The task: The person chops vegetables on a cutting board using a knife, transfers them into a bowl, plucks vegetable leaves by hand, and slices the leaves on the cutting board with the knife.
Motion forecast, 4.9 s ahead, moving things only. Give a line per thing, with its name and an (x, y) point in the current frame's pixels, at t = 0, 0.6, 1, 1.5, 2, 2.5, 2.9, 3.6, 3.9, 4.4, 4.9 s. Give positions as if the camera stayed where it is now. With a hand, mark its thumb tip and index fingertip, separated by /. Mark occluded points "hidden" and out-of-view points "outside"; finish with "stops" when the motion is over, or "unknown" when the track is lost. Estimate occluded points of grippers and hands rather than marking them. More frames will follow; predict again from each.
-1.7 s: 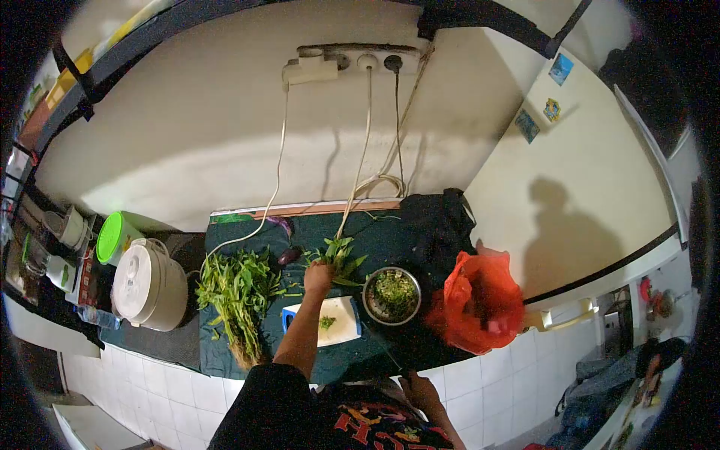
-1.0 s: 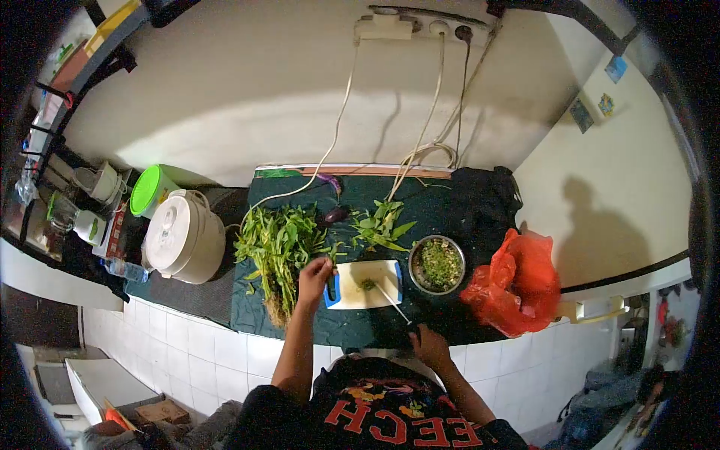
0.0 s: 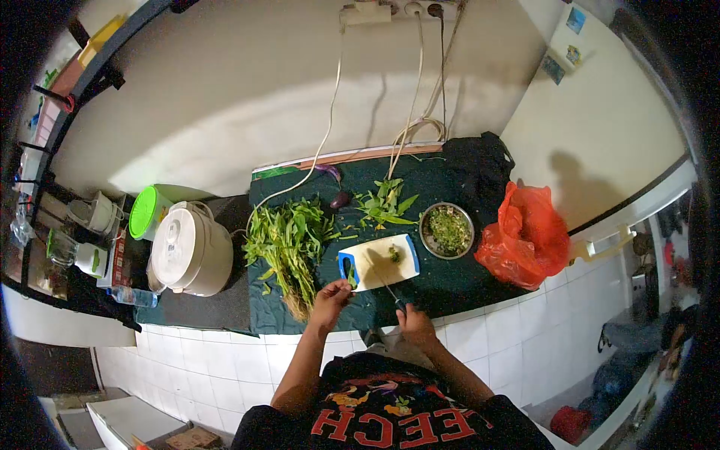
kitchen knife with dark handle: (390, 291) (435, 277) (429, 258) hidden hidden hidden hidden hidden hidden hidden hidden
green leaf with stem: (351, 277) (365, 267) (392, 259) (393, 261) (390, 261) (388, 257) (393, 252) (392, 262) (395, 264) (398, 258) (376, 263)
left hand: (348, 286)/(351, 285) (361, 275)/(362, 272) (384, 270)/(387, 264) (381, 274)/(385, 269) (382, 272)/(384, 265) (386, 262)/(389, 257) (386, 255)/(391, 253) (388, 263)/(393, 260) (390, 264)/(394, 262) (395, 262)/(394, 255) (372, 261)/(370, 253)
right hand: (399, 312)/(409, 312) (441, 301)/(449, 298) (435, 280)/(440, 275) (401, 261)/(397, 258) (398, 254)/(398, 251) (400, 260)/(397, 249) (409, 259)/(401, 247) (406, 266)/(401, 260) (405, 271)/(404, 264) (405, 263)/(407, 258) (387, 264)/(384, 255)

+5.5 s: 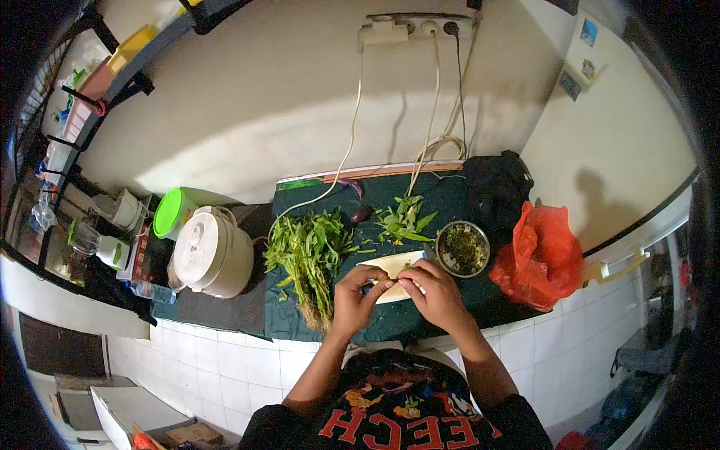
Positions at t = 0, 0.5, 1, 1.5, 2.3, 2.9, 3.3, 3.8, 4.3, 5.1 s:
kitchen knife with dark handle: hidden hidden (442, 282) (444, 282) (409, 302) (419, 292) (423, 293) (416, 297) (413, 290) (412, 279)
green leaf with stem: (394, 280) (384, 286) (395, 295) (382, 296) (375, 306) (393, 291) (401, 279) (398, 284) (403, 280) (404, 279)
left hand: (389, 284)/(385, 277) (384, 294)/(379, 282) (390, 298)/(395, 291) (380, 298)/(380, 295) (372, 309)/(373, 302) (390, 295)/(392, 291) (398, 283)/(400, 280) (397, 291)/(398, 285) (396, 287)/(396, 282) (402, 286)/(402, 282)
right hand: (406, 281)/(407, 275) (389, 289)/(393, 285) (445, 305)/(456, 302) (443, 310)/(454, 300) (416, 329)/(425, 327) (424, 319)/(432, 319) (427, 317)/(435, 319) (417, 324)/(425, 326) (416, 318)/(426, 319) (415, 306)/(424, 306)

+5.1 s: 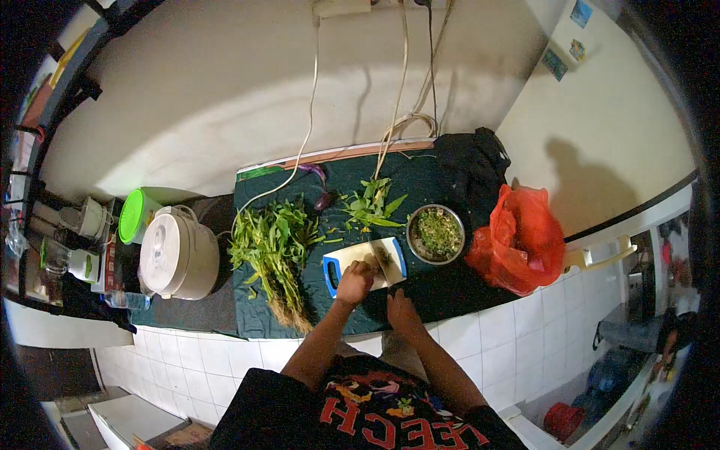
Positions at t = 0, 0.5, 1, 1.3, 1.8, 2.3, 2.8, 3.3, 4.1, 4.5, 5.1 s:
kitchen knife with dark handle: (382, 270) (378, 262) (375, 262) (376, 261) (372, 259) (372, 262) (372, 264) (370, 275) (367, 267) (366, 268) (367, 274)
left hand: (373, 278)/(372, 273) (369, 275)/(370, 270) (368, 275)/(367, 269) (367, 279)/(367, 274) (367, 277)/(366, 271) (366, 275)/(364, 271) (367, 274)/(363, 269) (363, 279)/(367, 271) (361, 278)/(359, 273) (356, 288)/(360, 279) (353, 283)/(353, 279)
right hand: (388, 299)/(398, 297) (384, 288)/(393, 290) (379, 288)/(388, 289) (381, 289)/(391, 287) (377, 289)/(385, 286) (377, 289)/(388, 286) (375, 297)/(385, 296) stops

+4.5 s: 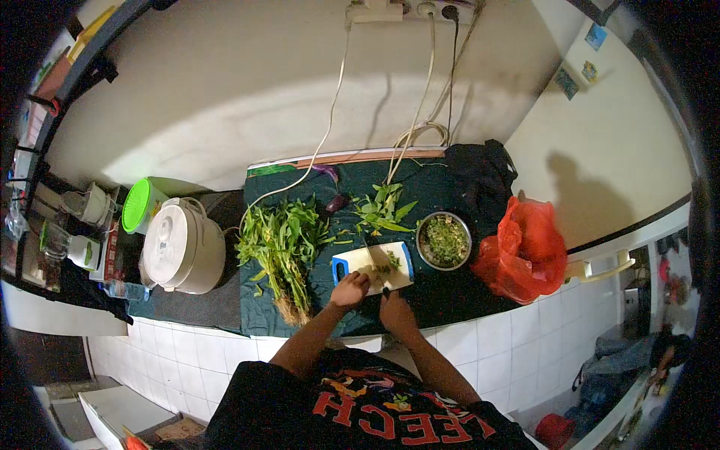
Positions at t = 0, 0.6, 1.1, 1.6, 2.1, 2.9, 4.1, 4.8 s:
kitchen knife with dark handle: (377, 270) (377, 277) (393, 271) (383, 274) (390, 275) (385, 269) (377, 267) (376, 266)
right hand: (382, 300)/(391, 299) (381, 303)/(391, 302) (397, 298)/(405, 300) (389, 302)/(399, 304) (392, 304)/(403, 307) (386, 301)/(394, 299) (378, 295)/(388, 295) (376, 296)/(387, 295)

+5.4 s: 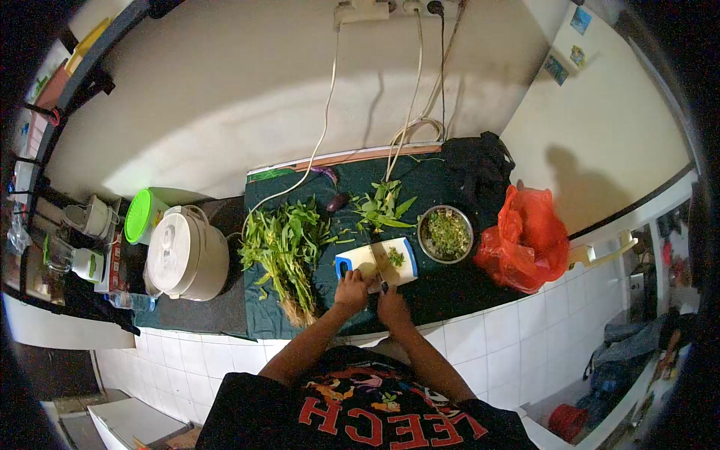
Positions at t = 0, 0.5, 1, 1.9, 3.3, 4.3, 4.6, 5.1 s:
kitchen knife with dark handle: (378, 265) (400, 276) (419, 268) (398, 272) (431, 293) (439, 278) (430, 266) hidden
broad green leaf: hidden hidden hidden hidden hidden (385, 202) (374, 215) (375, 238)
left hand: (363, 291)/(370, 280) (386, 288)/(393, 274) (398, 275)/(394, 270) (399, 269)/(411, 256) (385, 220)/(384, 211) (382, 209)/(378, 202) (371, 221)/(374, 214) (370, 247)/(370, 233)
right hand: (381, 292)/(390, 292) (405, 307)/(415, 303) (426, 292)/(437, 287) (413, 302)/(424, 299) (446, 325)/(456, 326) (445, 309)/(456, 301) (437, 293)/(448, 280) (392, 236)/(391, 232)

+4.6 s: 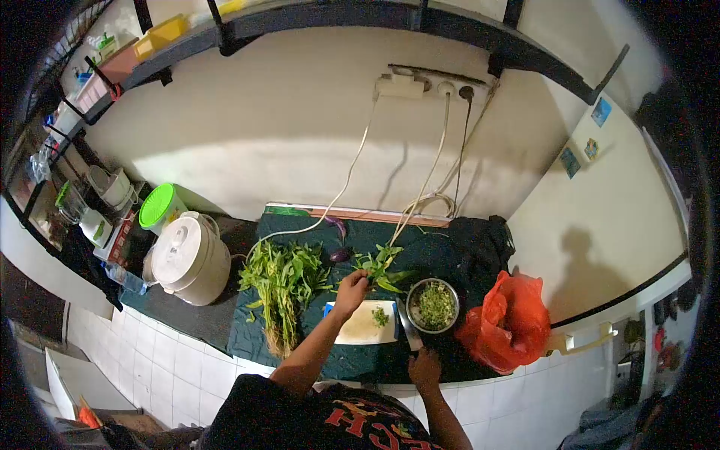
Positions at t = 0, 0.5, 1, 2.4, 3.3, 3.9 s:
broad green leaf: (370, 274) (363, 296) (363, 303) (379, 319) (383, 316) (385, 326)
left hand: (365, 280)/(370, 274) (358, 303)/(360, 290) (360, 310)/(358, 307) (375, 324)/(373, 311) (380, 326)/(378, 310) (384, 341)/(382, 321)
right hand: (411, 358)/(424, 348) (379, 298)/(379, 294) (374, 297)/(377, 294) (386, 338)/(385, 327) (390, 344)/(390, 328) (387, 327)/(399, 322)

